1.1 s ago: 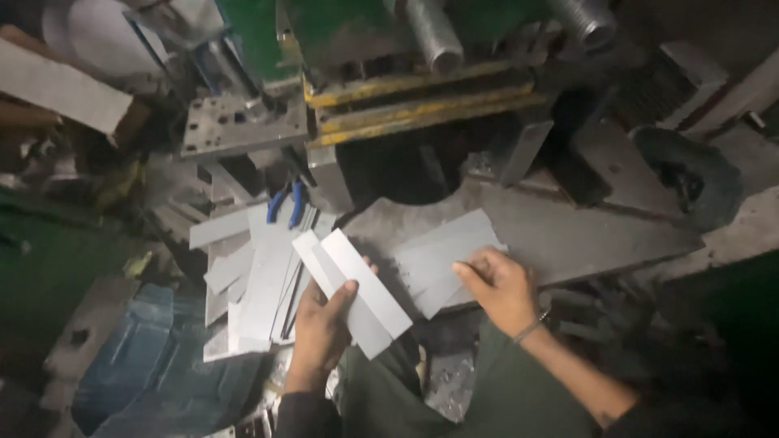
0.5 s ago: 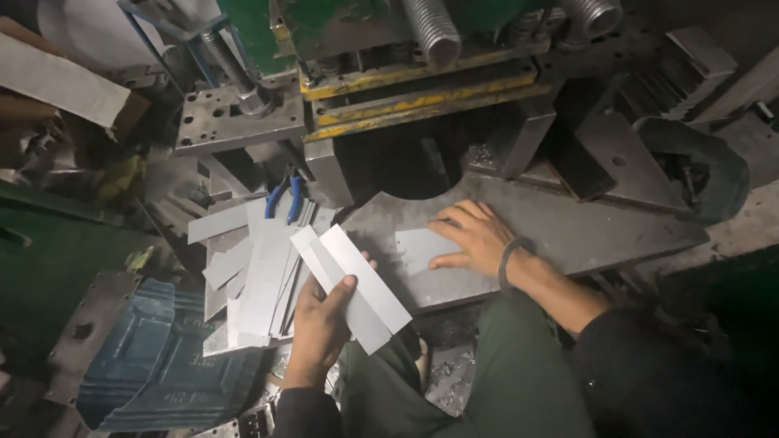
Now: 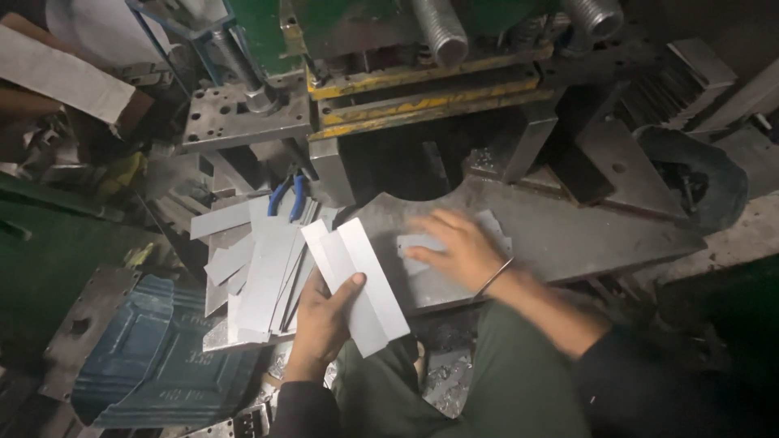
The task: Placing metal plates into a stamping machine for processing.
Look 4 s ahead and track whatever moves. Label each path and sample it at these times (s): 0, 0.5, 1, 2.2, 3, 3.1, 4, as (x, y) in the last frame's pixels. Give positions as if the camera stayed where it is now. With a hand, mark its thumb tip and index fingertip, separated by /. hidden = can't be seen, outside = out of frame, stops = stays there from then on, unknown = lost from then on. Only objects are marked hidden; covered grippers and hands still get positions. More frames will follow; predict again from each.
rectangular grey metal plate: (374, 279) (420, 138) (420, 95) hidden (447, 243) stops
rectangular grey metal plate: hidden hidden hidden (356, 273) (369, 275) (374, 277) (417, 98)
right hand: (410, 253)/(408, 223) (432, 147)/(439, 144) (429, 103)/(433, 103) (440, 93)/(437, 98) (446, 258)/(445, 260) (424, 268)/(420, 270) (426, 103)/(426, 105)

